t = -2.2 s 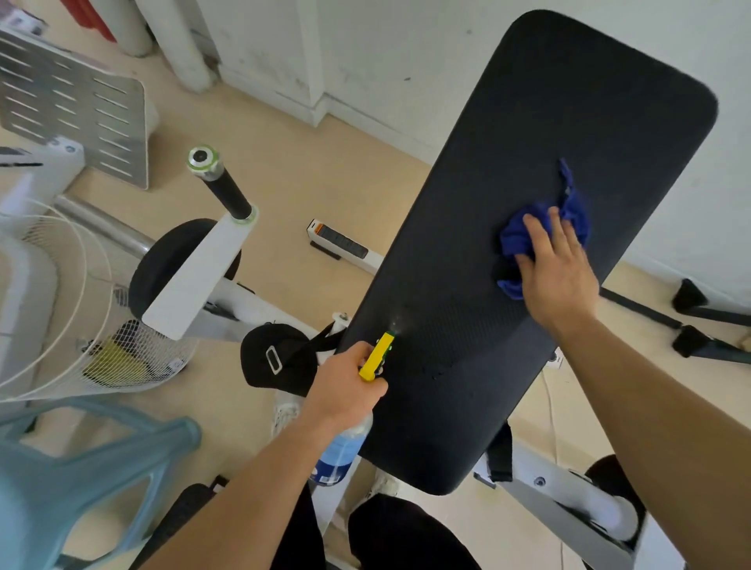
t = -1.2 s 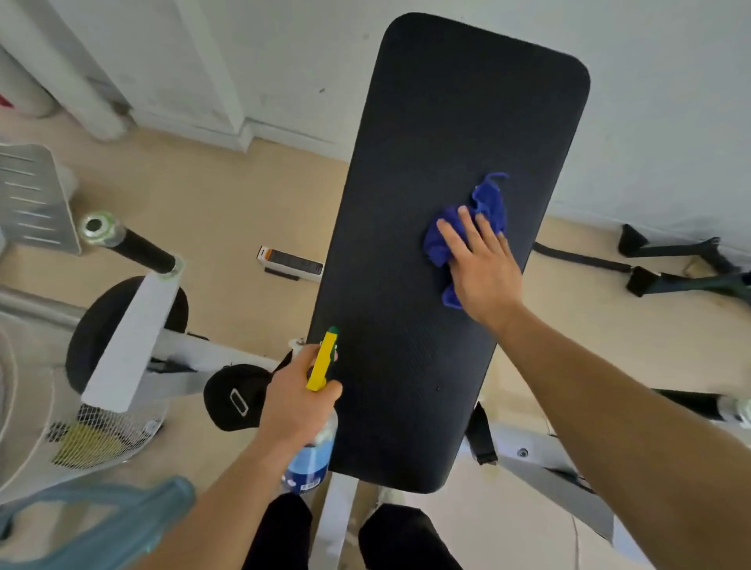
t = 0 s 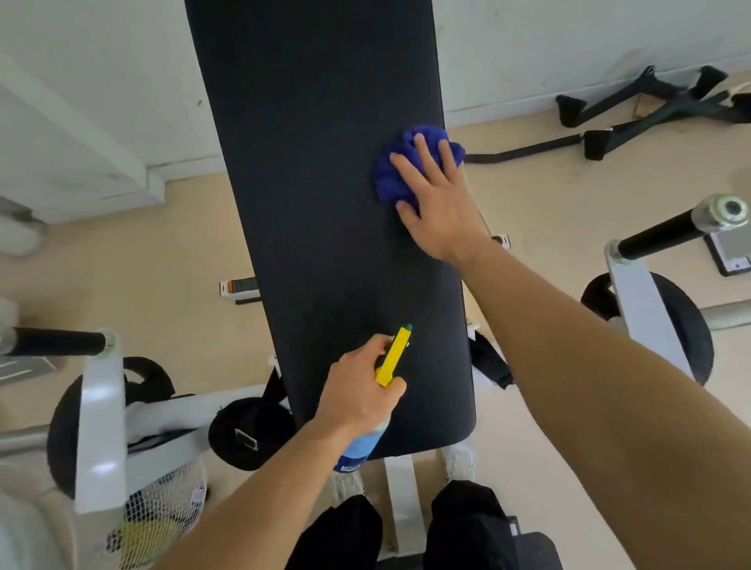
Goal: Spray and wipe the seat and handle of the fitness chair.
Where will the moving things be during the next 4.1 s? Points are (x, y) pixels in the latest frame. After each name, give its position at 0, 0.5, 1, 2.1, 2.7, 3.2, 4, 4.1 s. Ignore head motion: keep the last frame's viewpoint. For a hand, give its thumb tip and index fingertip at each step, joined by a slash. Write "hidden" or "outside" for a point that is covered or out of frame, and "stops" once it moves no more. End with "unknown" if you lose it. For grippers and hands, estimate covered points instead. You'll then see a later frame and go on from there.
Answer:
spray bottle with yellow trigger head: (368, 417) (365, 393) (368, 450) (375, 474) (354, 459) (345, 475) (345, 502) (341, 502)
blue towel: (414, 167) (441, 313) (446, 328) (435, 333) (432, 343) (448, 456) (417, 361) (417, 398)
left hand: (397, 375)/(397, 362) (385, 348)/(386, 333) (389, 407)/(389, 391) (395, 458)/(394, 428) (373, 435)/(373, 410) (364, 453)/(363, 423) (361, 476)/(357, 449) (358, 471)/(352, 443)
right hand: (407, 200)/(401, 155) (460, 327)/(429, 299) (454, 363)/(424, 334) (434, 357)/(429, 322) (452, 328)/(431, 304) (445, 487)/(417, 463) (393, 394)/(384, 363) (408, 443)/(387, 409)

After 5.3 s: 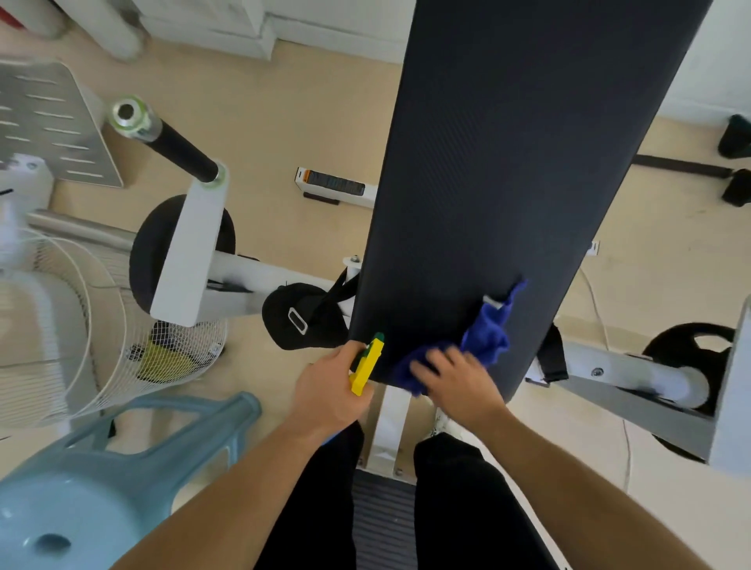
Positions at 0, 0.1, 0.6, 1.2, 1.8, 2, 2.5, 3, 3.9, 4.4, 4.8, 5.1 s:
spray bottle with yellow trigger head: (353, 391) (348, 381) (343, 399) (324, 392) (291, 387) (283, 377) (278, 391) (282, 397) (294, 391) (280, 401) (280, 398) (288, 396)
blue towel: (467, 350) (471, 357) (467, 259) (509, 246) (409, 359) (434, 344) (367, 303) (367, 231) (413, 252) (387, 309) (378, 344) (376, 321)
left hand: (369, 377)/(368, 352) (364, 370)/(364, 348) (358, 388)/(357, 357) (356, 382)/(354, 360) (307, 376)/(306, 343) (299, 362)/(298, 335) (289, 380)/(293, 352) (299, 382)/(302, 353) (323, 384)/(324, 360) (305, 391)/(290, 382) (301, 391)/(290, 376) (308, 390)/(298, 375)
right hand: (437, 400)/(417, 368) (468, 412)/(437, 393) (419, 279)/(423, 249) (520, 273)/(516, 237) (397, 407)/(376, 385) (438, 372)/(418, 349) (343, 336)/(341, 326) (385, 220)/(385, 206) (432, 230)/(427, 214) (354, 346)/(333, 329) (369, 378)/(351, 370) (400, 306)/(368, 291)

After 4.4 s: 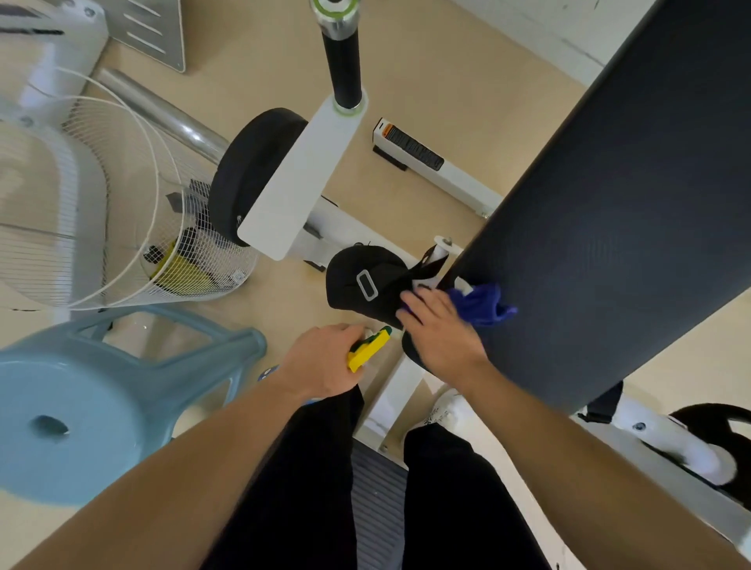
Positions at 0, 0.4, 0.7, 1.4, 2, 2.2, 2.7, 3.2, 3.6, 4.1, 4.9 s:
spray bottle with yellow trigger head: (340, 365) (343, 362) (352, 364) (403, 305) (412, 262) (430, 217) (489, 154) (719, 200) outside outside outside
blue towel: (469, 306) (441, 336) (456, 314) (581, 170) (601, 86) (519, 231) outside (646, 253) outside outside outside
left hand: (366, 362)/(357, 349) (363, 362)/(359, 344) (372, 363)/(368, 345) (439, 275)/(448, 263) (453, 226)/(452, 220) (466, 178)/(474, 165) (532, 102)/(555, 80) outside outside outside outside
right hand: (422, 332)/(403, 307) (423, 366)/(404, 352) (487, 307)/(459, 281) (646, 172)/(629, 127) (573, 107)/(565, 93) (489, 270)/(477, 258) (677, 38)/outside (665, 328)/(677, 264) outside outside outside

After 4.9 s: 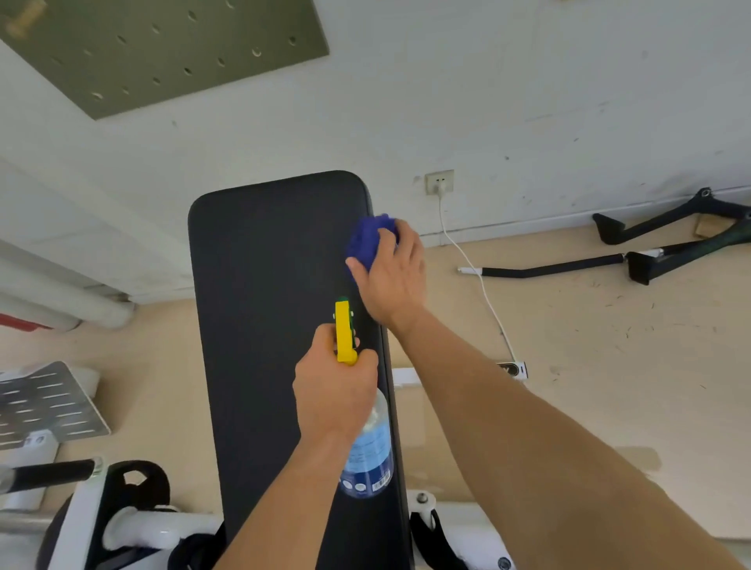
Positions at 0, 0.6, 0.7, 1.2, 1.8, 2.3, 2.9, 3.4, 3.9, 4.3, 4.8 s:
spray bottle with yellow trigger head: (361, 421) (345, 409) (340, 397) (329, 404) (358, 557) outside outside outside outside outside outside
blue towel: (373, 241) (385, 356) (385, 331) (382, 332) (447, 445) (475, 435) (389, 441) (392, 402) outside outside outside
left hand: (366, 351)/(360, 349) (356, 350)/(353, 343) (352, 340)/(349, 333) (340, 348)/(336, 341) (382, 490)/(377, 484) (393, 503)/(383, 508) (368, 524)/(363, 525) (374, 525)/(369, 522) outside outside outside
right hand: (353, 260)/(380, 235) (384, 360)/(383, 356) (387, 319)/(385, 315) (385, 335)/(383, 338) (463, 431)/(451, 431) (488, 419)/(477, 412) (390, 458)/(393, 444) (384, 428)/(389, 399) outside outside/(467, 569) outside

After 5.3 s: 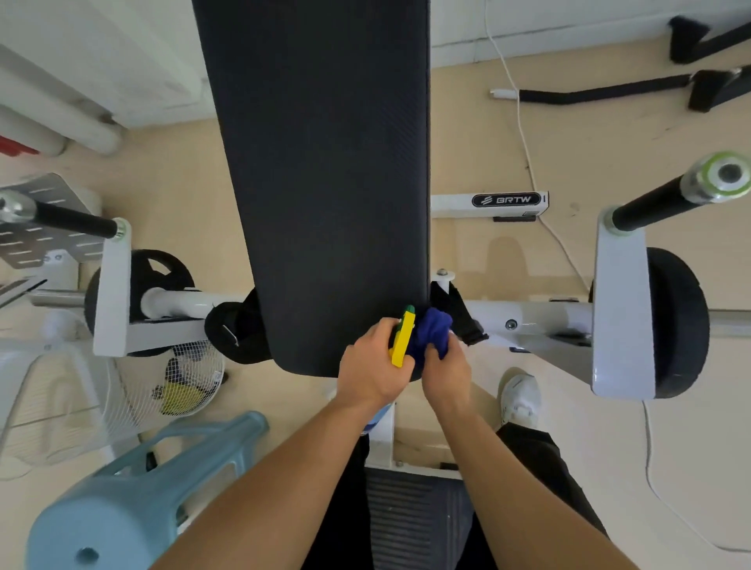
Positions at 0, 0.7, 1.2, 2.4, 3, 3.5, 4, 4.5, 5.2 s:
spray bottle with yellow trigger head: (385, 378) (158, 350) (93, 341) (76, 315) (49, 321) (40, 332) (29, 325) (96, 300) (421, 279)
blue towel: (431, 336) (154, 245) (73, 209) (40, 208) (115, 235) (25, 223) (56, 227) (156, 175) (554, 224)
left hand: (407, 353)/(402, 334) (145, 306)/(137, 300) (83, 304)/(67, 314) (66, 285)/(57, 276) (30, 291)/(27, 276) (26, 301)/(15, 293) (15, 296)/(8, 286) (86, 258)/(76, 248) (459, 243)/(474, 211)
right hand: (431, 347)/(426, 342) (149, 202)/(141, 207) (63, 190)/(71, 185) (22, 234)/(38, 214) (102, 241)/(110, 236) outside/(18, 216) (26, 214)/(51, 224) (152, 161)/(144, 167) (570, 208)/(545, 202)

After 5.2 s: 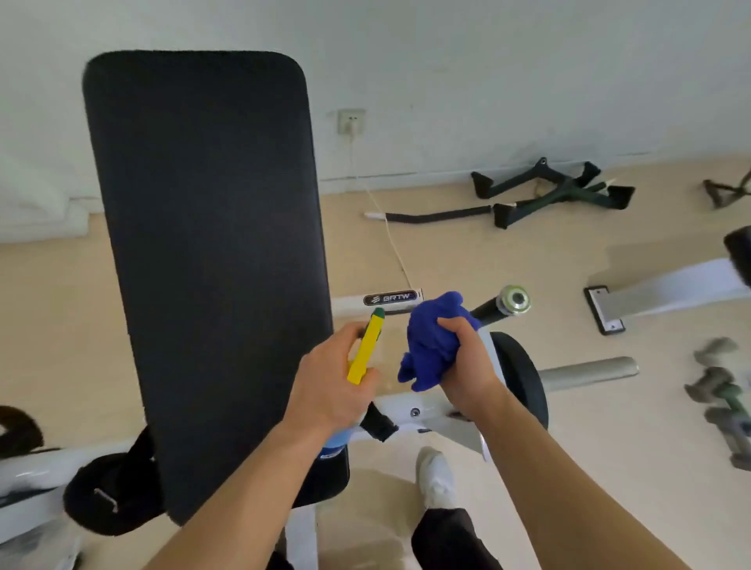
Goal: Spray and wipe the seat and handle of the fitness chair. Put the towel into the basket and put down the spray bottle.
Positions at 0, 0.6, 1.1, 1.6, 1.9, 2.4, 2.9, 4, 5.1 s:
spray bottle with yellow trigger head: (346, 400) (441, 416) (416, 398) (421, 400) (426, 397) (424, 400) (417, 393) (298, 408) hidden
blue towel: (435, 338) (557, 362) (503, 326) (526, 315) (497, 323) (529, 331) (478, 310) (446, 268) hidden
left hand: (372, 365)/(380, 338) (464, 390)/(461, 380) (436, 375)/(429, 377) (444, 376)/(446, 359) (449, 372)/(451, 358) (449, 370)/(451, 353) (441, 363)/(440, 344) (317, 356)/(320, 329) unknown
right hand: (443, 327)/(426, 323) (550, 371)/(544, 372) (471, 315)/(484, 310) (494, 309)/(514, 303) (469, 312)/(490, 311) (515, 353)/(510, 341) (488, 295)/(482, 297) (398, 236)/(416, 267) unknown

